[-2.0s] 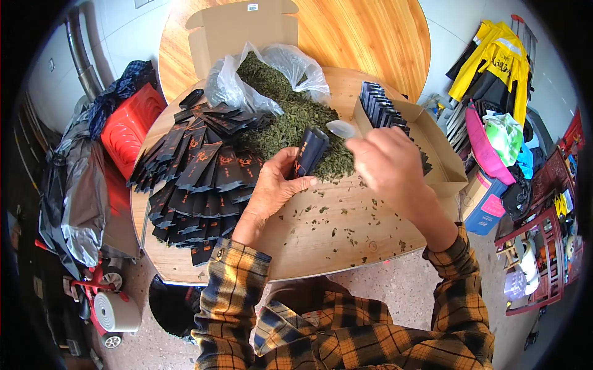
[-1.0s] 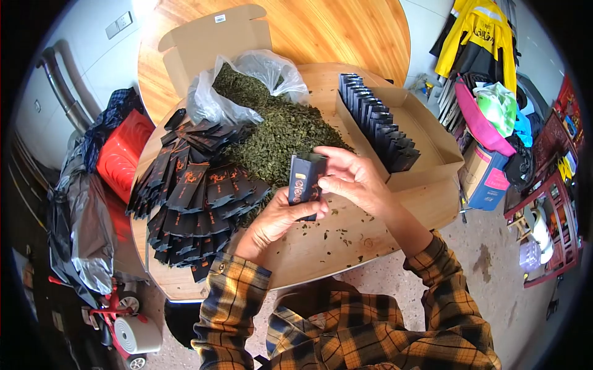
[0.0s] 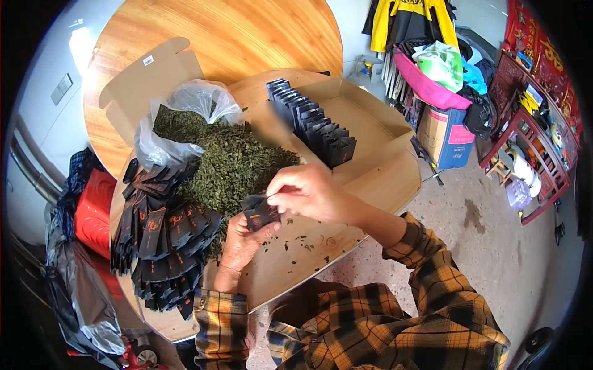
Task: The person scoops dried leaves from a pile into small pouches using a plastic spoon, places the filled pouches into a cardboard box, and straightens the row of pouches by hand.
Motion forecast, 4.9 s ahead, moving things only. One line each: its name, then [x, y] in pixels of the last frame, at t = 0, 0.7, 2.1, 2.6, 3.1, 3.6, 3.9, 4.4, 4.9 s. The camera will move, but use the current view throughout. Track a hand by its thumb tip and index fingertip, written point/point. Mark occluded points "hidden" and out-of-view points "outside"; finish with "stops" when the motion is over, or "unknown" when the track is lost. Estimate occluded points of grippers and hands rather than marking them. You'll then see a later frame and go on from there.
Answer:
black pouch with orange print: [260, 212] [397, 134] [341, 151] stops
left hand: [278, 226]/[275, 211] [346, 154]/[348, 134] [335, 138]/[343, 131] [324, 141]/[341, 131] [284, 125]/[280, 119] [310, 123]/[295, 122] [313, 122]/[295, 119] [297, 120]/[292, 115] [294, 106]/[289, 107]
right hand: [274, 201]/[272, 199] [427, 121]/[424, 113] [361, 142]/[357, 143] [367, 113]/[359, 103] [331, 80]/[320, 101] [331, 80]/[312, 102] [331, 79]/[310, 98] [331, 78]/[309, 96] [322, 77]/[301, 99]

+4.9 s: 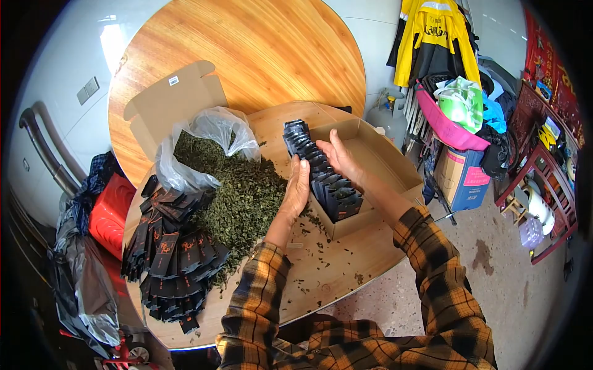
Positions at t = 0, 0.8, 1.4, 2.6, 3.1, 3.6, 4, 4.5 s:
right hand: [335, 129]/[315, 145] [342, 130]/[323, 147] [338, 131]/[317, 145] [352, 149]/[335, 167] [360, 147]/[337, 157] [358, 146]/[338, 156] [347, 156]/[337, 163] [348, 153]/[335, 161]

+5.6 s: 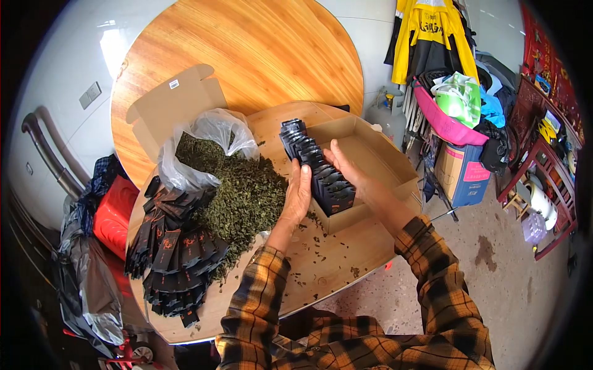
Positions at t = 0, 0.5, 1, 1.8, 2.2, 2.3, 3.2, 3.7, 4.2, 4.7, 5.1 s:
black pouch with orange print: hidden hidden [162, 256] [162, 256] [162, 256] [158, 258] [221, 227] [246, 232] [241, 234] [190, 219] [177, 221]
left hand: [306, 164]/[296, 159] [303, 168]/[293, 161] [250, 363]/[294, 356] outside outside/[263, 354] [202, 352]/[240, 335] [217, 250]/[197, 218] [242, 247]/[228, 222] [242, 249]/[227, 224] [212, 234]/[195, 222] [193, 230]/[186, 224]
right hand: [333, 139]/[314, 152] [333, 138]/[314, 154] [395, 132]/[377, 123] [243, 276]/[237, 275] [173, 272]/[165, 251] [165, 274]/[157, 249] [224, 220]/[219, 228] [251, 230]/[241, 232] [249, 233]/[236, 231] [284, 249]/[269, 224] [269, 238]/[272, 242]

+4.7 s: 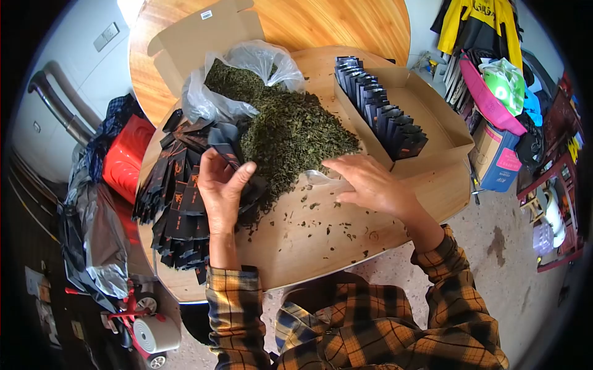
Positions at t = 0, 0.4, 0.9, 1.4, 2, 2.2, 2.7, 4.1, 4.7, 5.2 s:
clear plastic spoon: [320, 177] [313, 180] [300, 174] [322, 127] [307, 143] [298, 141] [338, 182] [295, 140] [327, 161] [324, 129]
black pouch with orange print: [225, 146] [207, 147] [220, 148] [276, 157] [285, 166] [284, 166] [257, 150] [287, 167] [267, 158] [280, 160]
left hand: [255, 166]/[232, 149] [229, 159]/[218, 151] [242, 162]/[228, 150] [289, 184]/[270, 162] [296, 190]/[280, 166] [296, 191]/[279, 166] [274, 172]/[260, 158] [295, 189]/[276, 167] [282, 176]/[267, 162] [293, 184]/[274, 168]
right hand: [340, 192]/[327, 160] [327, 177]/[329, 182] [306, 171]/[309, 176] [347, 134]/[341, 130] [332, 142]/[322, 136] [323, 148]/[308, 142] [333, 169]/[341, 178] [319, 149]/[310, 144] [332, 160]/[336, 163] [352, 133]/[345, 128]

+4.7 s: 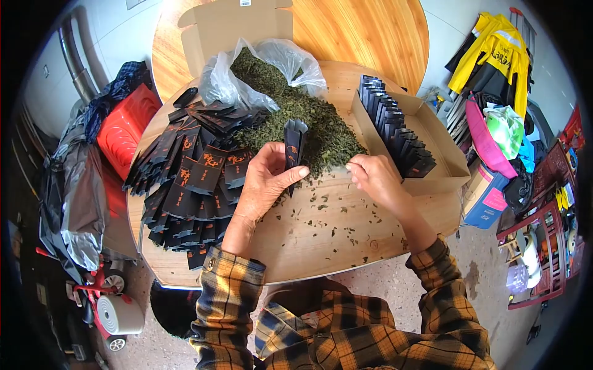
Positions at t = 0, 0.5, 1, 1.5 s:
clear plastic spoon: [341, 167] [353, 136] [337, 142] [344, 154]
black pouch with orange print: [294, 151] [305, 156] [308, 163] [294, 146]
left hand: [308, 170]/[293, 154] [315, 181]/[298, 161] [315, 186]/[298, 161] [309, 173]/[294, 156]
right hand: [350, 167]/[352, 170] [381, 144]/[376, 139] [369, 149]/[362, 139] [365, 159]/[365, 156]

